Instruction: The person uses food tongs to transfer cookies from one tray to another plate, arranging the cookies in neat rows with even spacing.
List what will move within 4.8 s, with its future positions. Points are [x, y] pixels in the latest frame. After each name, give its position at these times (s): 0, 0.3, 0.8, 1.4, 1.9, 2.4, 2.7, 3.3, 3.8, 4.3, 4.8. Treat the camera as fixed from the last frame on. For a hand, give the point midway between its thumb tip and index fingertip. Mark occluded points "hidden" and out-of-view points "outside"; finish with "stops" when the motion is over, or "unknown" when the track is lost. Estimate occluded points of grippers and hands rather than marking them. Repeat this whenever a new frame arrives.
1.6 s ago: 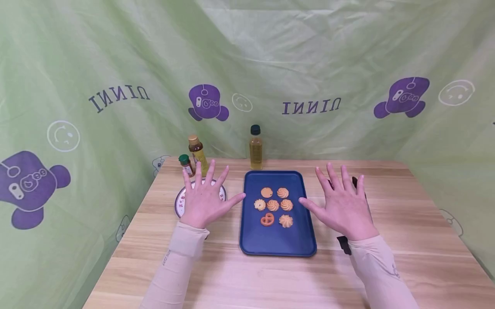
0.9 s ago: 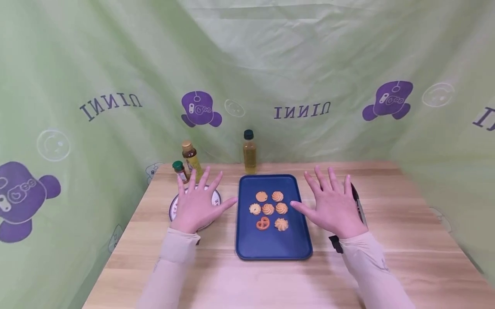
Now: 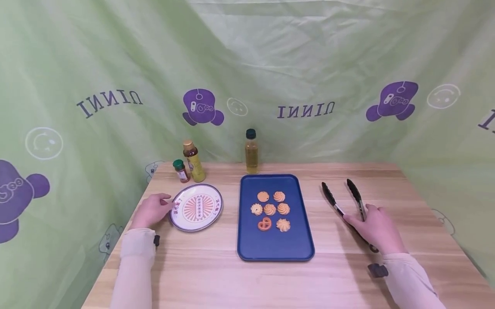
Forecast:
black-tipped metal tongs: [350, 213] [351, 213] [351, 213] [354, 211] [354, 207] [346, 205] [340, 204] [321, 199] [307, 203] [296, 204] [295, 203]
right hand: [357, 216] [359, 221] [359, 219] [355, 225] [360, 213] [352, 210] [346, 209] [324, 206] [308, 207] [299, 206] [295, 205]

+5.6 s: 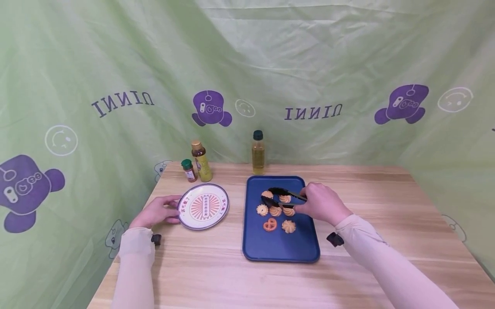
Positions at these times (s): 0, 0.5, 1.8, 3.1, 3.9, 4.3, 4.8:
black-tipped metal tongs: [295, 202] [276, 195] [220, 201] [224, 204] [269, 216] [300, 209] [312, 209]
round golden cookie: [268, 196] [248, 188] [198, 196] stops
right hand: [298, 205] [279, 199] [225, 208] [231, 212] [275, 220] [304, 213] [317, 216]

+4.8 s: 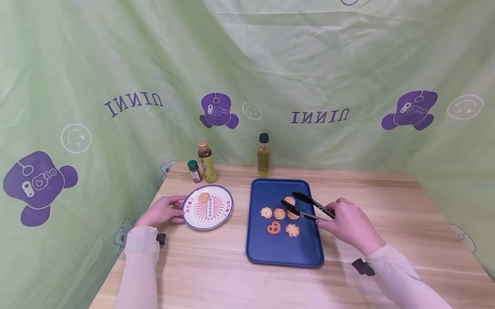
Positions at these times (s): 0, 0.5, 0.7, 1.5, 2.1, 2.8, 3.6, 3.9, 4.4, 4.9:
black-tipped metal tongs: [317, 213] [317, 212] [316, 212] [312, 210] [286, 201] [247, 202] [239, 203] [239, 205] [248, 205] [281, 214]
swirl cookie: [289, 202] [289, 202] [290, 202] [287, 199] [260, 190] [223, 192] [216, 197] stops
right hand: [323, 220] [322, 219] [321, 219] [316, 218] [289, 207] [250, 208] [241, 211] [241, 211] [251, 208] [284, 216]

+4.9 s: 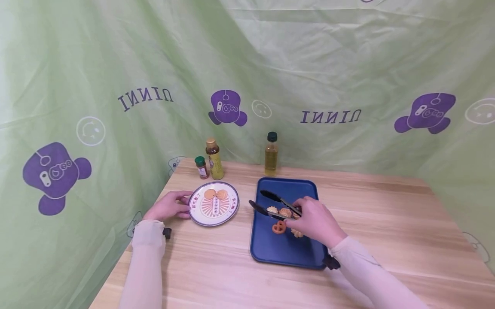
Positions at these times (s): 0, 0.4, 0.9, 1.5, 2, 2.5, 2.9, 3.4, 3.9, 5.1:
black-tipped metal tongs: [287, 214] [299, 221] [301, 224] [301, 221] [301, 220] [294, 214] [281, 207] [248, 204] [230, 208] [229, 210]
pale flower-shaped cookie: [272, 210] [272, 210] [272, 210] [271, 211] [271, 210] [265, 202] [252, 195] [222, 194] [205, 200] [204, 202]
right hand: [290, 216] [304, 226] [306, 228] [305, 224] [304, 223] [297, 217] [284, 209] [251, 208] [233, 211] [231, 213]

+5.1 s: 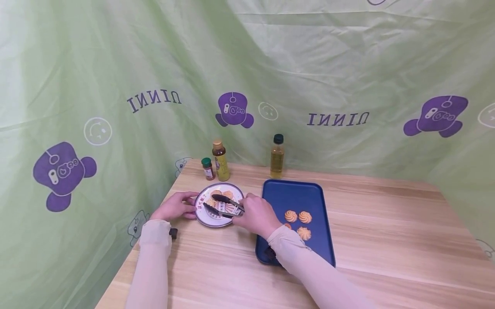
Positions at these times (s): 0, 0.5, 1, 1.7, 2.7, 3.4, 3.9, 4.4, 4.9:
black-tipped metal tongs: [234, 211] [248, 213] [277, 225] [317, 236] [323, 237] [321, 234] [312, 228] [277, 219] [247, 218]
swirl cookie: [291, 216] [291, 216] [291, 216] [291, 216] [291, 216] [290, 213] [282, 208] [248, 204] [222, 205]
right hand: [237, 215] [252, 217] [280, 229] [321, 239] [328, 240] [324, 236] [314, 230] [279, 224] [251, 223]

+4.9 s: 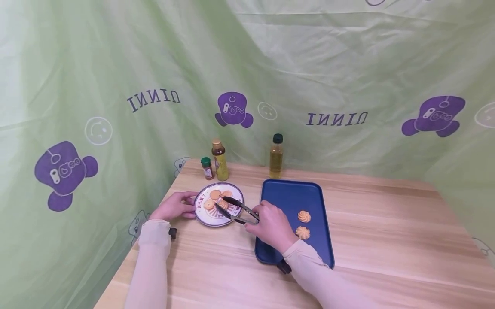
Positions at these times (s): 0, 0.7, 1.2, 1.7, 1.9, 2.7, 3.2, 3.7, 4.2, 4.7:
black-tipped metal tongs: [247, 217] [244, 217] [246, 220] [260, 220] [268, 222] [321, 232] [334, 238] [336, 240] [335, 238] [335, 235]
right hand: [251, 222] [247, 222] [250, 225] [264, 224] [272, 227] [324, 237] [339, 245] [342, 247] [341, 245] [339, 242]

